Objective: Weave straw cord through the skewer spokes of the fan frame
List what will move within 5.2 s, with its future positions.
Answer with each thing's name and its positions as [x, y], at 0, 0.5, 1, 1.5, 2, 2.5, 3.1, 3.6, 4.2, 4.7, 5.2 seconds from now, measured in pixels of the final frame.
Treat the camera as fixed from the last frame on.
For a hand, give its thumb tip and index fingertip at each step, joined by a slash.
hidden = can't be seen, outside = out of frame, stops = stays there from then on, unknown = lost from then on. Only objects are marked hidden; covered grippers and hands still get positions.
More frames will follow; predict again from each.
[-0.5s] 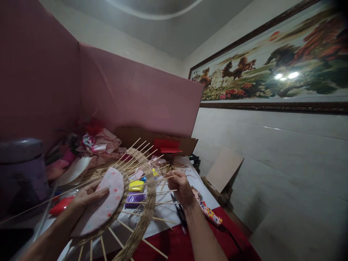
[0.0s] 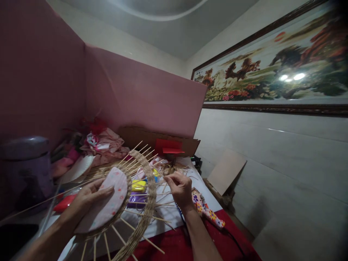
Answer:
fan frame with skewer spokes and pink half-disc: [121, 202] [121, 201] [118, 200] [117, 200] [117, 199] [114, 197] [115, 196] [111, 194] [112, 195] [113, 196] [109, 192]
thin straw cord: [163, 178] [157, 183] [163, 180] [159, 183] [160, 183] [156, 182] [150, 189] [159, 180] [153, 187] [150, 188] [153, 185]
left hand: [117, 190]/[117, 179] [117, 189]/[117, 180] [114, 188]/[114, 175] [112, 188]/[116, 175] [112, 186]/[113, 175] [110, 183]/[109, 176] [109, 185]/[107, 178] [104, 182]/[103, 175] unknown
right hand: [165, 177]/[165, 182] [159, 185]/[157, 189] [173, 174]/[164, 180] [162, 181]/[161, 191] [167, 177]/[166, 192] [160, 181]/[159, 188] [153, 189]/[151, 192] [163, 181]/[162, 185] [155, 187]/[153, 189] [151, 189]/[148, 190] [157, 186]/[154, 188]

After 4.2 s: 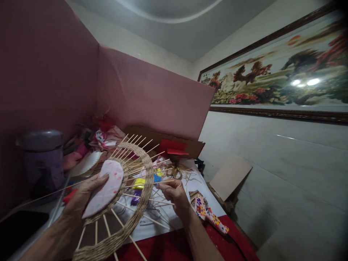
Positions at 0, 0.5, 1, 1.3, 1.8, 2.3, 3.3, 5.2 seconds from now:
fan frame with skewer spokes and pink half-disc: [118, 191] [119, 191] [115, 187] [117, 188] [116, 187] [114, 186] hidden [121, 180]
thin straw cord: [158, 186] [155, 187] [158, 184] [153, 191] [153, 190] [156, 191] [146, 192] [147, 195]
right hand: [161, 186]/[158, 188] [157, 187]/[153, 188] [162, 186]/[159, 187] [155, 194]/[152, 194] [156, 194]/[152, 194] [160, 188]/[157, 193] [148, 196]/[145, 196] [149, 199]/[148, 201]

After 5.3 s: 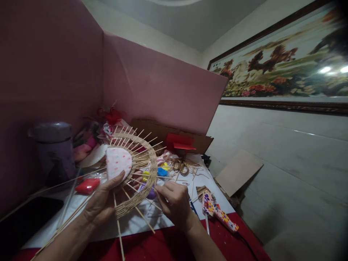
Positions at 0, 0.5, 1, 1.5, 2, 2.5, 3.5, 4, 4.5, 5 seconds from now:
fan frame with skewer spokes and pink half-disc: [129, 171] [139, 164] [149, 159] [145, 165] [144, 167] [144, 167] [143, 167] [145, 164] [143, 163] [140, 163]
left hand: [129, 175]/[135, 170] [133, 168]/[142, 167] [141, 195]/[142, 183] [142, 184]/[144, 180] [145, 185]/[145, 181] [145, 189]/[145, 186] [139, 186]/[142, 184] [136, 184]/[140, 179] [147, 185]/[148, 184] [142, 180]/[146, 180]
right hand: [157, 191]/[155, 193] [157, 189]/[158, 197] [157, 184]/[155, 190] [148, 193]/[148, 200] [146, 196]/[146, 203] [146, 198]/[145, 204] [147, 196]/[146, 205] [150, 193]/[149, 199] [146, 190]/[144, 196] [139, 206]/[140, 198]

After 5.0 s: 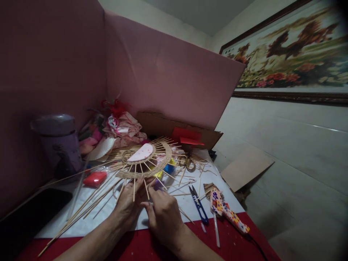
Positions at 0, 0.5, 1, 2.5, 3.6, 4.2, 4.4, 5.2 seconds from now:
fan frame with skewer spokes and pink half-disc: [146, 158] [145, 156] [144, 157] [163, 153] [160, 157] [161, 156] [160, 157] [152, 163]
left hand: [149, 177]/[152, 176] [148, 173]/[148, 176] [143, 172]/[148, 173] [144, 185]/[148, 177] [151, 179]/[146, 194] [153, 181]/[149, 196] [152, 181]/[146, 194] [150, 182]/[151, 188]
right hand: [146, 202]/[147, 194] [151, 199]/[146, 204] [150, 198]/[146, 199] [172, 166]/[167, 165] [170, 170]/[163, 169] [170, 170]/[164, 168] [171, 170]/[161, 170] [158, 184]/[156, 184]

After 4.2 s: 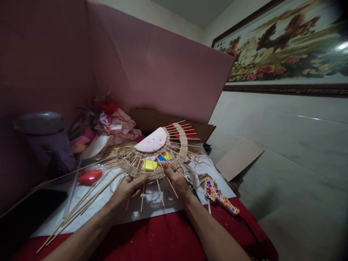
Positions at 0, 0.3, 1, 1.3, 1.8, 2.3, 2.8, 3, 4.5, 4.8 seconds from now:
fan frame with skewer spokes and pink half-disc: [156, 150] [154, 151] [147, 157] [149, 156] [149, 155] [148, 157] [147, 157] [146, 157] [154, 144] [155, 146]
left hand: [148, 174]/[144, 188] [147, 175]/[142, 187] [145, 176]/[147, 181] [140, 175]/[145, 177] [145, 174]/[146, 187] [145, 175]/[145, 192] [142, 174]/[144, 182] [140, 174]/[142, 185] [130, 168]/[127, 167] [132, 168]/[128, 168]
right hand: [165, 163]/[158, 162] [165, 163]/[156, 164] [154, 177]/[152, 177] [155, 175]/[154, 176] [154, 175]/[152, 177] [154, 177]/[153, 180] [158, 175]/[160, 191] [171, 169]/[172, 177] [158, 153]/[161, 149] [161, 155]/[161, 151]

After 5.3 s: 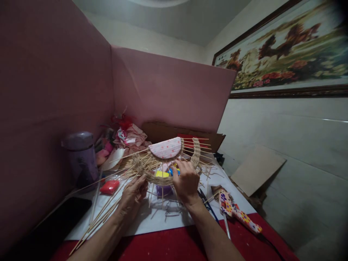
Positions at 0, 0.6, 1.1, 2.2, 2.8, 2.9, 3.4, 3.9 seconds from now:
fan frame with skewer spokes and pink half-disc: [166, 159] [166, 160] [166, 161] [162, 167] stops
left hand: [146, 177]/[144, 180] [146, 178]/[146, 182] [146, 179]/[144, 181] [147, 181]/[145, 188] stops
right hand: [174, 166]/[174, 161] [174, 166]/[174, 163] [174, 166]/[174, 163] [171, 173]/[170, 172] [157, 185]/[150, 182] [156, 187]/[150, 184] [155, 190]/[146, 183] [149, 184]/[149, 184]

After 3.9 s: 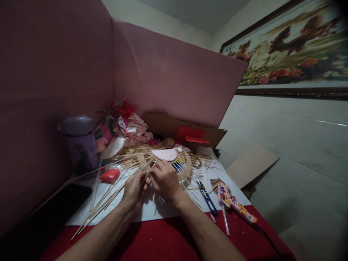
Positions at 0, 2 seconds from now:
right hand: [151, 175]/[151, 174] [238, 190]/[230, 182]

